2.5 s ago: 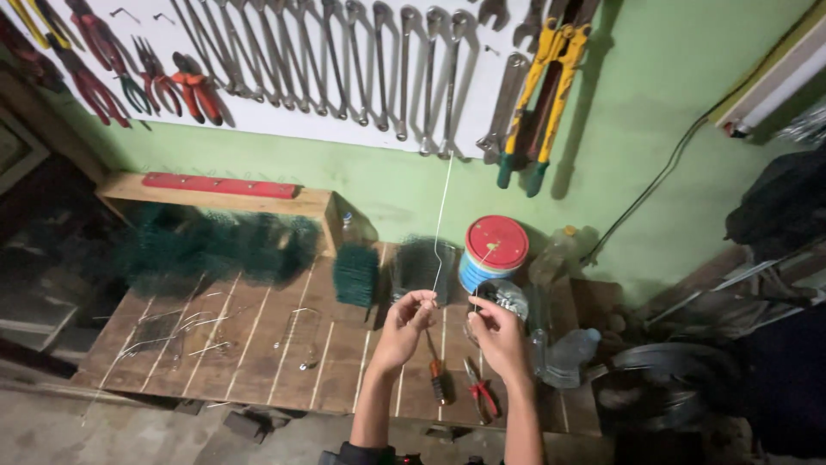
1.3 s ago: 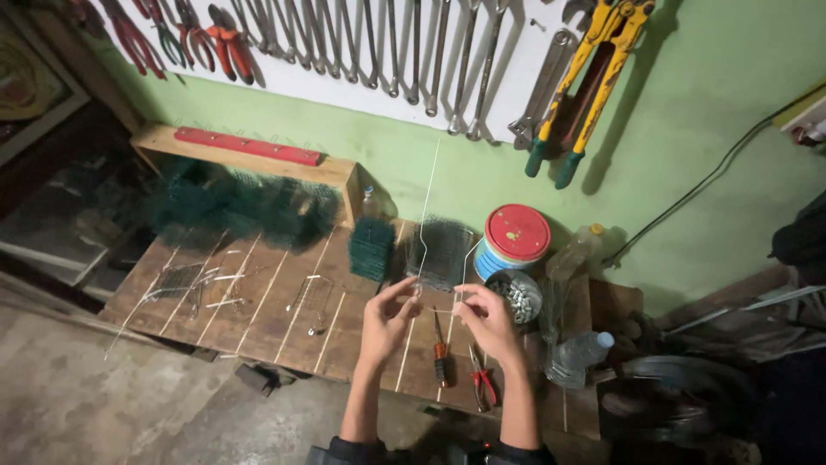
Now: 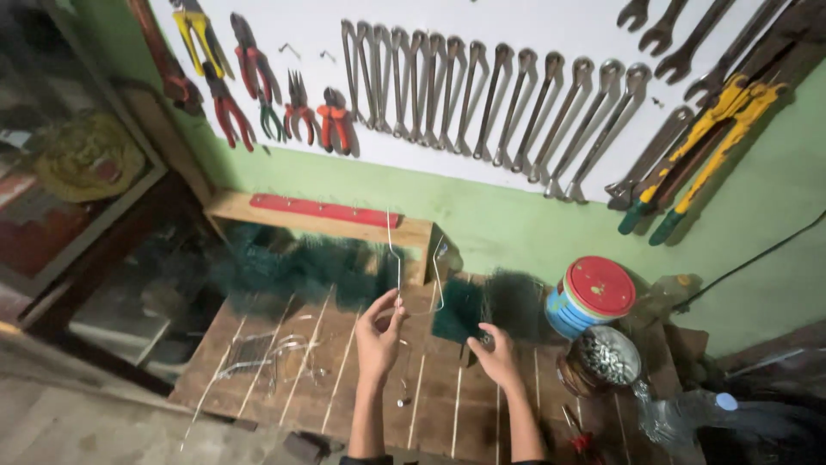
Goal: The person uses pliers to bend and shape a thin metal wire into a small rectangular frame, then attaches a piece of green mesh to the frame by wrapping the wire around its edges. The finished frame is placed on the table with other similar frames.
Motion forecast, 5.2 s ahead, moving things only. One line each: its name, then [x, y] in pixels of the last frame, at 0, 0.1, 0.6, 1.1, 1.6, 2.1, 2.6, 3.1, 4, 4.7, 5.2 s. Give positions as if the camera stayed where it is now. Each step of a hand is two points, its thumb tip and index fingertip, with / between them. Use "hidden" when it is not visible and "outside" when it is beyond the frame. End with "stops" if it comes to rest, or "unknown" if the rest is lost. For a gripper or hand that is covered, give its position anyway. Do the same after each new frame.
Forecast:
bent metal wire frame: [398, 262] [395, 257] [400, 256] [399, 258] [396, 259] [401, 261] [404, 261] [416, 247] [471, 260] [470, 266] [463, 280]
small square wire mesh piece: hidden hidden hidden hidden hidden hidden [482, 261] [500, 251] [481, 298] [484, 302] [476, 312]
left hand: [404, 309]/[397, 291] [399, 305]/[394, 288] [397, 305]/[394, 287] [393, 306]/[391, 288] [392, 308]/[389, 290] [396, 311]/[392, 291] [399, 310]/[396, 291] [410, 295]/[408, 278] [451, 307]/[458, 281] [459, 311]/[462, 282] [451, 325]/[454, 296]
right hand: [471, 336]/[480, 323] [464, 331]/[479, 312] [455, 305]/[478, 254] [461, 304]/[474, 254] [470, 300]/[472, 256] [471, 303]/[466, 254] [476, 296]/[472, 252] [503, 266]/[500, 252] [503, 302]/[513, 282] [510, 303]/[519, 282] [501, 317]/[510, 297]

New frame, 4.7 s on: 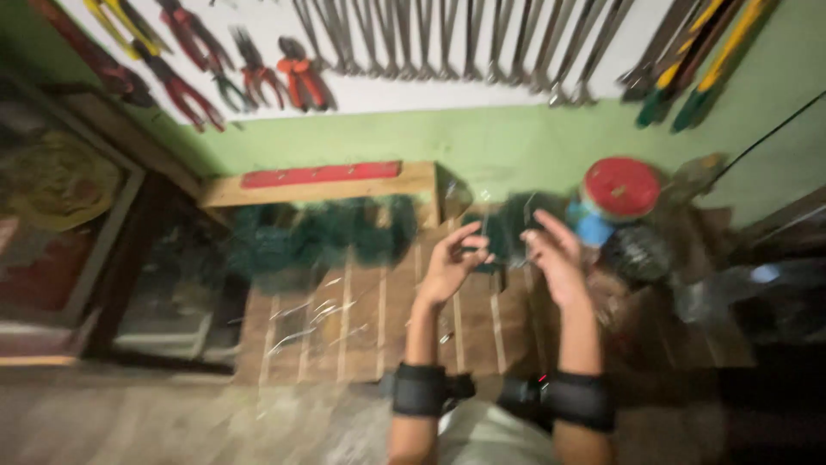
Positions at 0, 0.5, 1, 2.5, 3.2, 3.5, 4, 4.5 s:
bent metal wire frame: [485, 207] [481, 223] [490, 226] [546, 227] [609, 230] [626, 231] [636, 230] [636, 231]
small square wire mesh piece: [507, 240] [501, 253] [511, 254] [569, 246] [633, 263] [651, 262] [661, 261] [659, 260]
left hand: [484, 255]/[480, 225] [480, 271]/[476, 241] [487, 277]/[488, 245] [548, 242]/[548, 227] [612, 271]/[609, 235] [628, 252]/[624, 234] [646, 259]/[639, 235] [641, 251]/[633, 236]
right hand: [533, 235]/[538, 212] [527, 252]/[531, 229] [534, 255]/[538, 231] [601, 256]/[598, 233] [662, 253]/[647, 242] [679, 257]/[671, 249] [689, 260]/[682, 246] [683, 262]/[674, 250]

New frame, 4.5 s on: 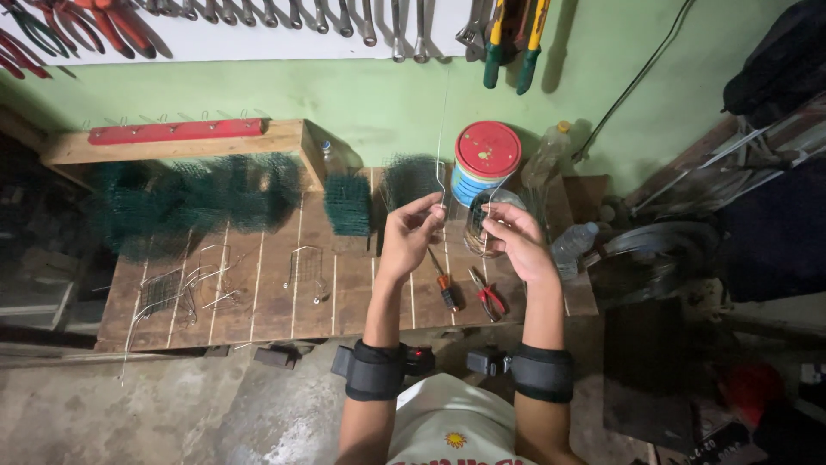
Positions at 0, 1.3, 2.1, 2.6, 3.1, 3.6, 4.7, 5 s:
bent metal wire frame: [444, 191] [440, 189] [433, 191] [449, 170] stops
small square wire mesh piece: [465, 220] [460, 216] [451, 219] [448, 199] stops
left hand: [441, 211]/[441, 196] [436, 208]/[434, 195] [429, 213]/[424, 196] [455, 225]/[434, 192] [443, 215]/[425, 185] [446, 223]/[387, 177] [450, 221]/[438, 192] [448, 221]/[434, 188]
right hand: [488, 221]/[484, 209] [483, 227]/[481, 212] [475, 226]/[474, 212] [473, 213]/[478, 199] [468, 213]/[473, 204] [473, 214]/[470, 209] [482, 218]/[481, 201] [483, 214]/[478, 198]

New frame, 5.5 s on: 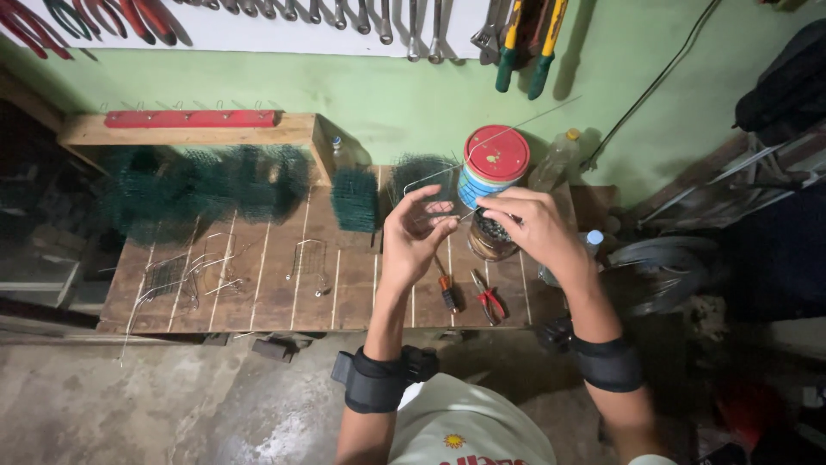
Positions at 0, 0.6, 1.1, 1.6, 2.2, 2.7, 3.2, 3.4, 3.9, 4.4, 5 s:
bent metal wire frame: [458, 165] [467, 168] [464, 169] [461, 173] [460, 177] [459, 173] [457, 173] [457, 173] [456, 173] [420, 163] [389, 169]
small square wire mesh piece: [449, 194] [459, 196] [456, 196] [454, 200] [451, 204] [450, 202] [449, 200] [450, 200] [451, 201] [418, 191] [389, 194]
left hand: [454, 223]/[439, 187] [466, 225]/[453, 188] [464, 226]/[449, 189] [461, 229]/[447, 189] [458, 233]/[443, 193] [458, 231]/[442, 191] [455, 228]/[440, 193] [458, 227]/[443, 192] [462, 227]/[444, 194] [426, 221]/[406, 193] [399, 225]/[376, 200]
right hand: [487, 215]/[481, 197] [500, 217]/[492, 197] [504, 219]/[488, 198] [499, 218]/[487, 203] [495, 219]/[485, 208] [489, 214]/[485, 203] [487, 213]/[501, 186] [487, 211]/[505, 193] [491, 210]/[514, 194] [495, 248]/[498, 241] [474, 309]/[484, 295]

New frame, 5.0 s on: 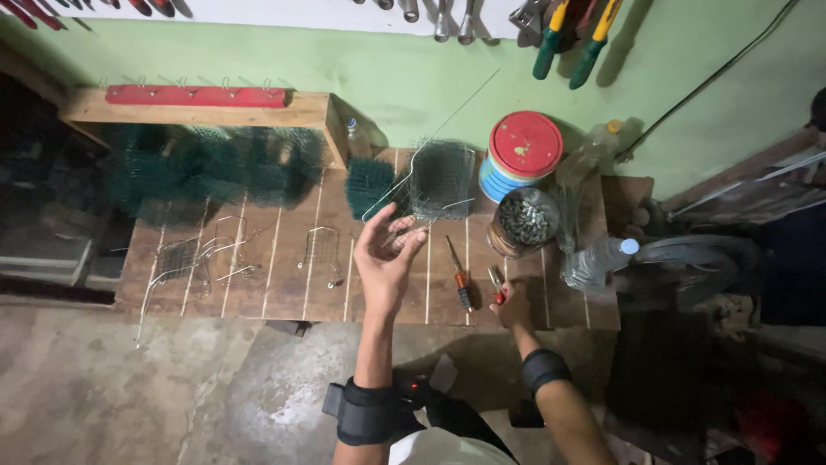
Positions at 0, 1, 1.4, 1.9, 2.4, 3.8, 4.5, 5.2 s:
bent metal wire frame: [412, 172] [402, 157] [379, 154] [359, 158] [352, 164] [345, 161] [365, 188] [379, 193]
small square wire mesh piece: [410, 201] [400, 191] [373, 189] [351, 194] [339, 197] [329, 197] [345, 216] [359, 219]
red-handled needle-nose pliers: [499, 292] [482, 261] [437, 234] [383, 229] [359, 234] [347, 228] [370, 222] [378, 224]
left hand: [420, 237]/[396, 206] [408, 226]/[383, 191] [379, 223]/[357, 185] [352, 230]/[339, 184] [337, 234]/[326, 186] [325, 233]/[320, 184] [330, 249]/[337, 203] [335, 250]/[349, 207]
right hand: [490, 305]/[501, 290] [494, 240]/[481, 273] [455, 225]/[441, 233] [401, 219]/[409, 206] [382, 223]/[393, 218] [374, 220]/[388, 211] [379, 234]/[404, 214] [384, 239]/[413, 217]

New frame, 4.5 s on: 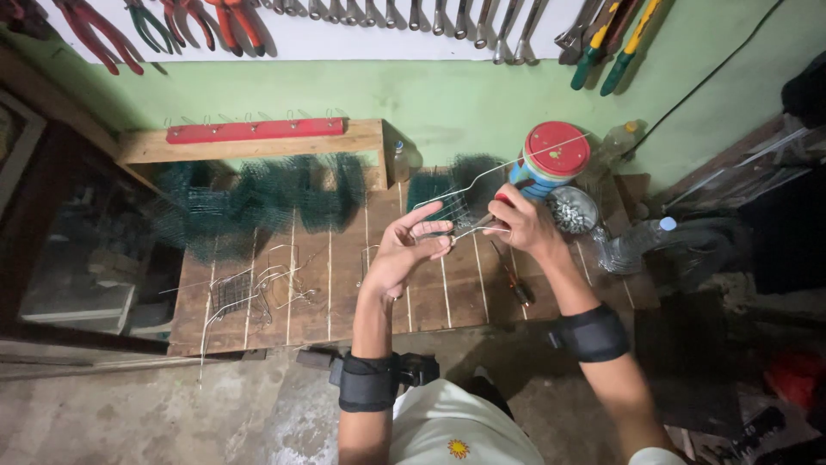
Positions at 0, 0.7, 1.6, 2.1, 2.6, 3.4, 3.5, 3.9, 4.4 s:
bent metal wire frame: [470, 187] [480, 191] [459, 165] [455, 166] stops
small square wire mesh piece: [452, 213] [462, 215] [447, 194] [448, 196] [450, 198] stops
red-handled needle-nose pliers: [496, 211] [498, 213] [485, 235] [485, 231] [484, 235] [488, 236] [490, 235] stops
left hand: [444, 243]/[439, 204] [446, 244]/[447, 207] [447, 220]/[435, 194] [452, 223]/[436, 195] [453, 225]/[437, 198] [457, 226]/[442, 200] stops
right hand: [479, 228]/[495, 210] [481, 233]/[500, 213] [466, 237]/[467, 216] [475, 223]/[482, 204] [474, 228]/[476, 217] [476, 229]/[481, 226] [477, 227]/[482, 227] [478, 228]/[478, 228] [471, 222]/[473, 222]

